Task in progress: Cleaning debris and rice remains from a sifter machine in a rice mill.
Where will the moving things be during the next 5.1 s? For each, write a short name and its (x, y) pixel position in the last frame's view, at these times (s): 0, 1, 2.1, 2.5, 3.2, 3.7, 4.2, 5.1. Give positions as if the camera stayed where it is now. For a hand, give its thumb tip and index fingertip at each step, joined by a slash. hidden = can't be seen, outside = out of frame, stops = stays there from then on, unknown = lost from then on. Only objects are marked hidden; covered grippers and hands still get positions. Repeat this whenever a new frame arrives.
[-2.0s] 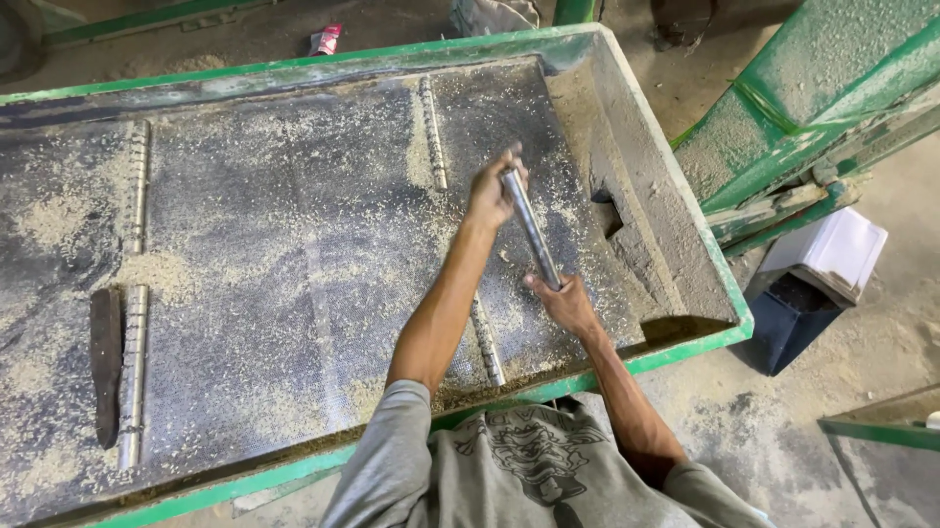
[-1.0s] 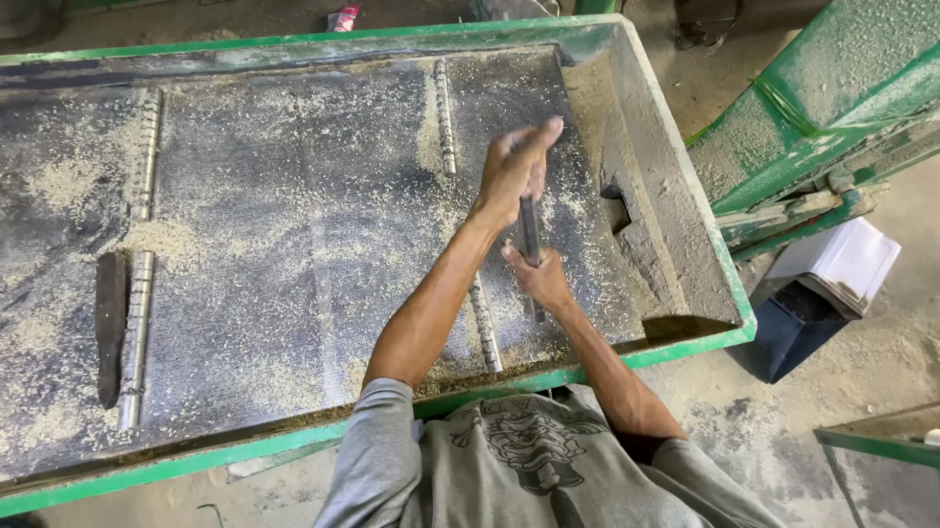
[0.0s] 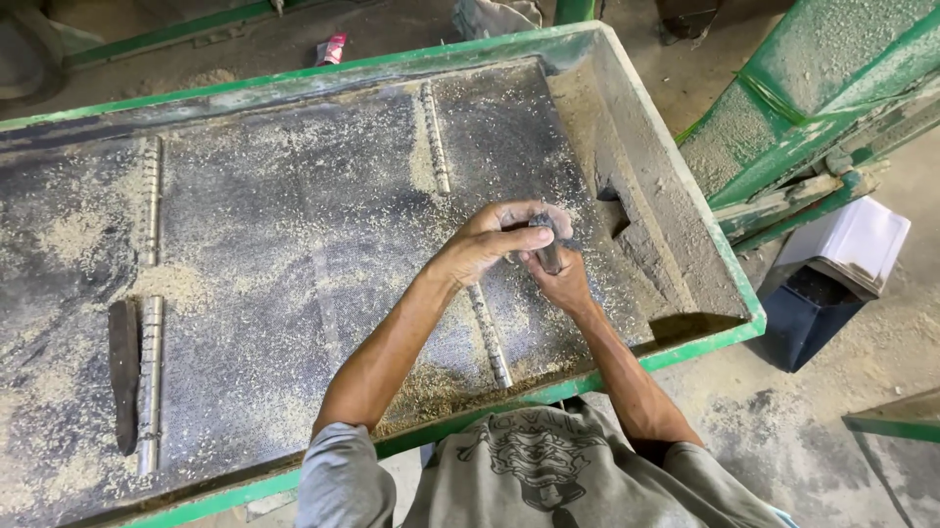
shiny metal rod: (548, 252) (559, 236) (512, 272) (514, 256) (526, 278) (562, 265) (533, 311) (355, 402)
left hand: (546, 238)/(561, 222) (525, 189)/(541, 188) (484, 191)/(491, 224) (437, 212)/(438, 212) (515, 294)/(534, 319) (564, 301)/(567, 310) (529, 342)/(559, 360) (302, 499)/(318, 481)
right hand: (525, 256)/(537, 270) (533, 247)/(547, 268) (510, 279)/(510, 281) (525, 266)/(519, 251) (574, 216)/(558, 223) (556, 206)/(547, 224) (528, 230)/(516, 234) (377, 304)/(397, 320)

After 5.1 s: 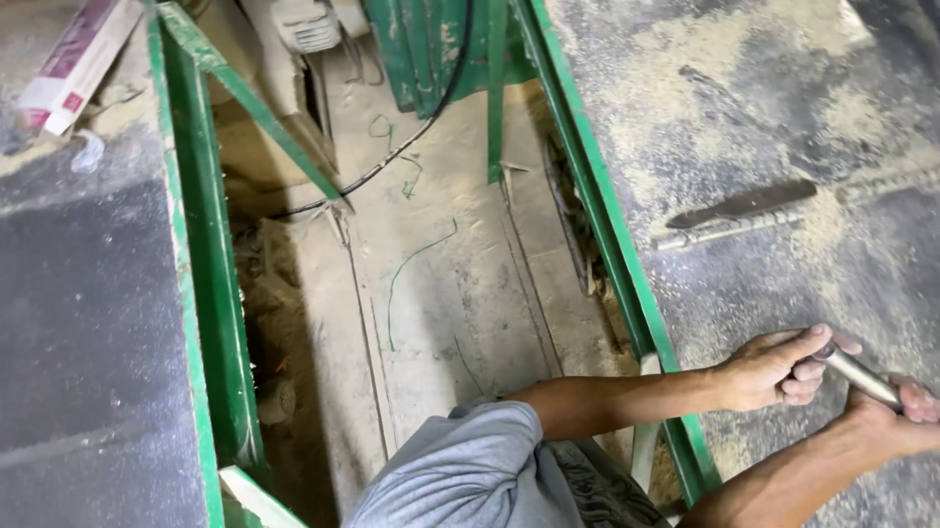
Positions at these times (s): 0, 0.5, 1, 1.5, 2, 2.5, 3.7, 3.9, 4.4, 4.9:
shiny metal rod: (856, 374) (810, 282) (853, 179) (849, 102) (795, 36) outside outside (775, 17) outside outside
dark wooden hand brush: (745, 204) (745, 204) (745, 204) (745, 204) (745, 204) (745, 204) (745, 204) (745, 204) (746, 233) (754, 251)
left hand: (812, 333)/(841, 354) (796, 301)/(780, 278) (785, 156)/(754, 201) (769, 125)/(766, 128) (751, 52)/(739, 59) outside/(779, 2) outside outside/(743, 23) outside outside
right hand: outside/(931, 423) (905, 264)/(878, 292) outside outside outside outside outside outside (748, 119)/(777, 153) (739, 160)/(754, 179)

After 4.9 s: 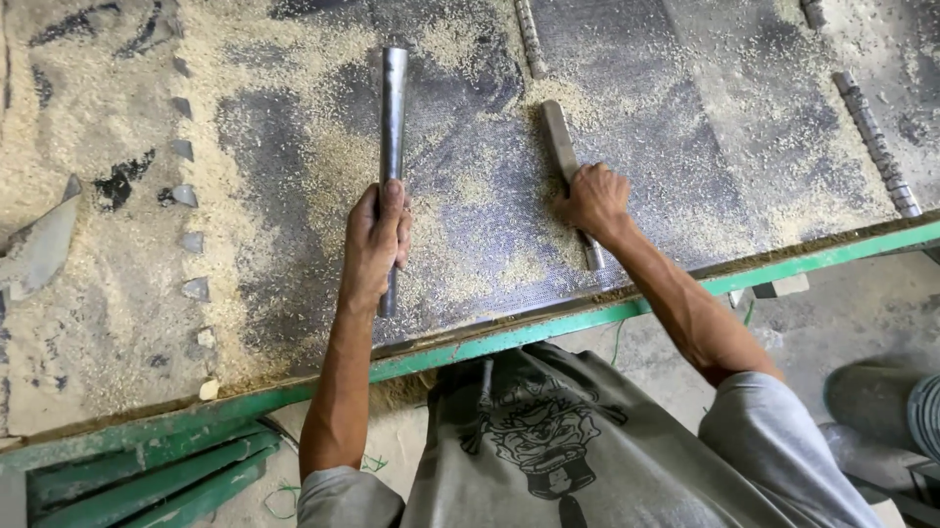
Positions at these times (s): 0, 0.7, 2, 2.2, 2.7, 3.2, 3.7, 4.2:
shiny metal rod: (391, 182) (184, 294) outside outside outside outside outside outside
dark wooden hand brush: (567, 164) (463, 165) (65, 398) (38, 412) (2, 468) (54, 474) (52, 367) (23, 380)
left hand: (394, 191)/(411, 206) (222, 276)/(247, 307) outside outside outside outside outside outside
right hand: (569, 201)/(588, 188) (513, 183)/(531, 190) (95, 402)/(96, 386) (69, 412)/(66, 396) (38, 461)/(32, 452) (133, 443)/(105, 461) (92, 362)/(76, 349) (77, 393)/(58, 366)

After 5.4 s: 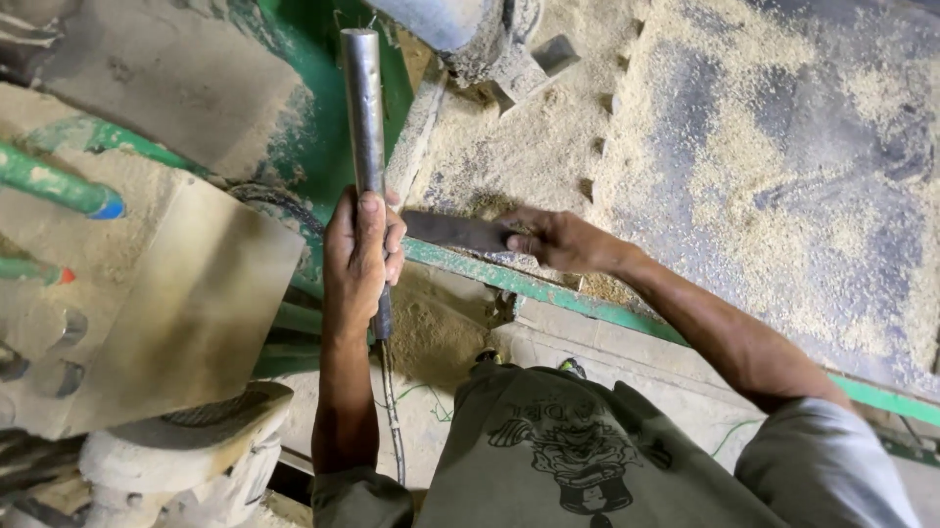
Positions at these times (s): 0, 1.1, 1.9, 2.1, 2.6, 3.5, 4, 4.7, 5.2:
shiny metal rod: (372, 191) (477, 194) (588, 241) (604, 239) (582, 199) (622, 57) (638, 121) (587, 152) (582, 144)
dark wooden hand brush: (473, 235) (576, 257) (665, 228) (616, 250) (631, 154) (610, 127) (649, 151) (659, 117) (679, 185)
left hand: (373, 198)/(395, 205) (481, 203)/(493, 213) (602, 250)/(602, 248) (614, 242)/(614, 243) (594, 187)/(584, 204) (642, 79)/(634, 125) (649, 117)/(637, 157) (611, 143)/(586, 162) (601, 133)/(580, 150)
right hand: (516, 236)/(503, 223) (622, 270)/(628, 284) (724, 236)/(710, 245) (663, 250)/(648, 257) (654, 170)/(650, 185) (665, 148)/(659, 159) (688, 168)/(678, 159) (687, 142)/(678, 157) (732, 185)/(712, 185)

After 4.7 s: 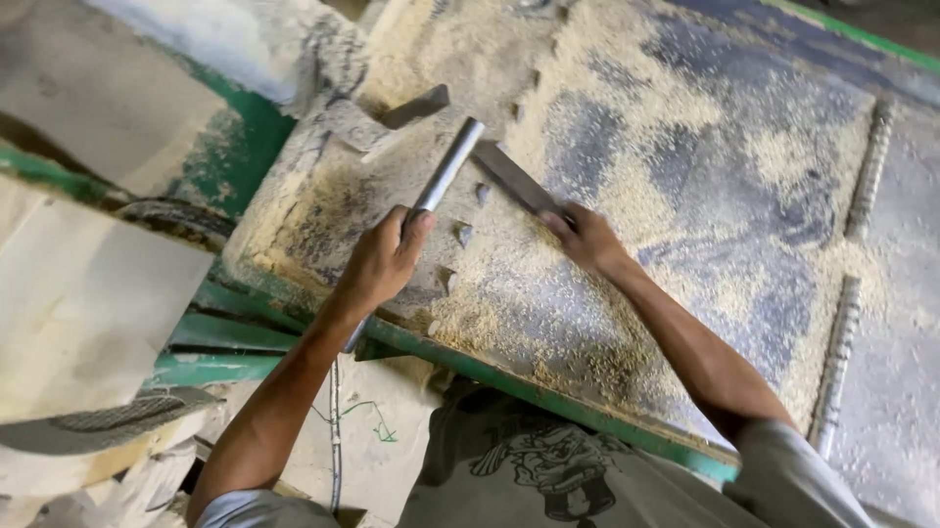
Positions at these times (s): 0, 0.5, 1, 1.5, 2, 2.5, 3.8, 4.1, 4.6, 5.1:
shiny metal rod: (414, 227) (410, 219) (411, 223) (417, 215) (424, 213) (428, 214) (449, 221) (446, 226) (465, 215) (499, 222)
dark wooden hand brush: (526, 189) (530, 262) (573, 192) (550, 253) (566, 196) (576, 203) (540, 264) (534, 294) (538, 304) (583, 319)
left hand: (429, 224)/(422, 234) (420, 213)/(417, 222) (421, 213)/(416, 230) (428, 211)/(421, 226) (438, 211)/(436, 224) (439, 216)/(433, 230) (458, 223)/(450, 236) (462, 228)/(453, 239) (484, 209)/(473, 226) (518, 221)/(503, 239)
right hand: (545, 219)/(548, 229) (571, 271)/(569, 264) (604, 223)/(612, 224) (580, 263)/(581, 256) (609, 201)/(607, 188) (612, 230)/(621, 230) (571, 289)/(586, 285) (575, 299)/(582, 296) (579, 315)/(593, 312) (624, 342)/(635, 348)

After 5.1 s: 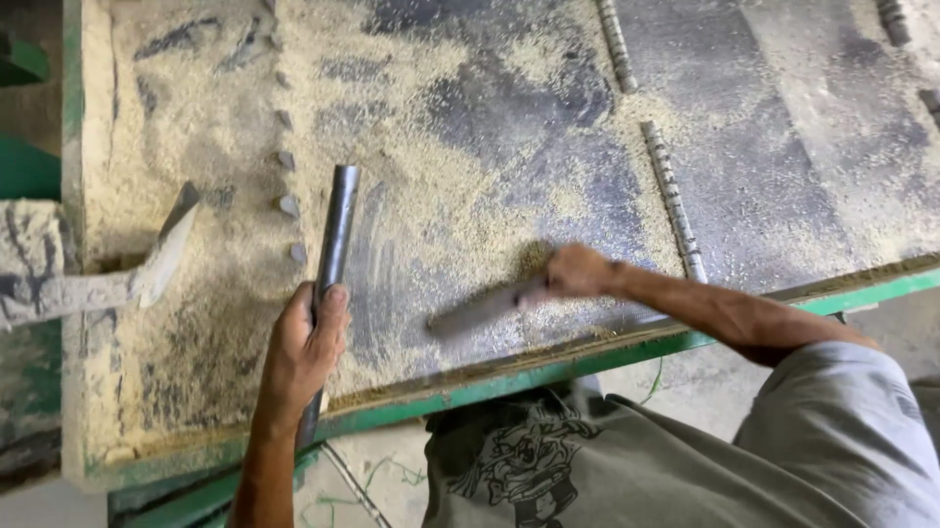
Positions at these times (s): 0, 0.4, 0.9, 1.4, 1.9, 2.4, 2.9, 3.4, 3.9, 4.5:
shiny metal rod: (325, 304) (333, 322) (221, 423) (149, 486) (78, 463) (80, 435) (162, 437) (204, 405) (217, 379) (249, 237)
dark wooden hand brush: (491, 305) (513, 329) (378, 201) (275, 361) (223, 278) (162, 143) (214, 109) (193, 93) (193, 79) (205, 14)
left hand: (338, 294)/(345, 312) (350, 312)/(353, 331) (232, 414)/(252, 423) (152, 477)/(179, 481) (77, 457)/(118, 459) (87, 430)/(114, 440) (184, 400)/(167, 413) (227, 403)/(227, 397) (226, 370)/(249, 376) (248, 216)/(257, 224)
right hand: (532, 304)/(550, 297) (549, 307)/(538, 304) (419, 204)/(442, 209) (305, 329)/(292, 325) (260, 255)/(248, 255) (203, 146)/(204, 137) (240, 111)/(248, 100) (214, 111)/(218, 101) (227, 83)/(227, 76) (229, 27)/(237, 15)

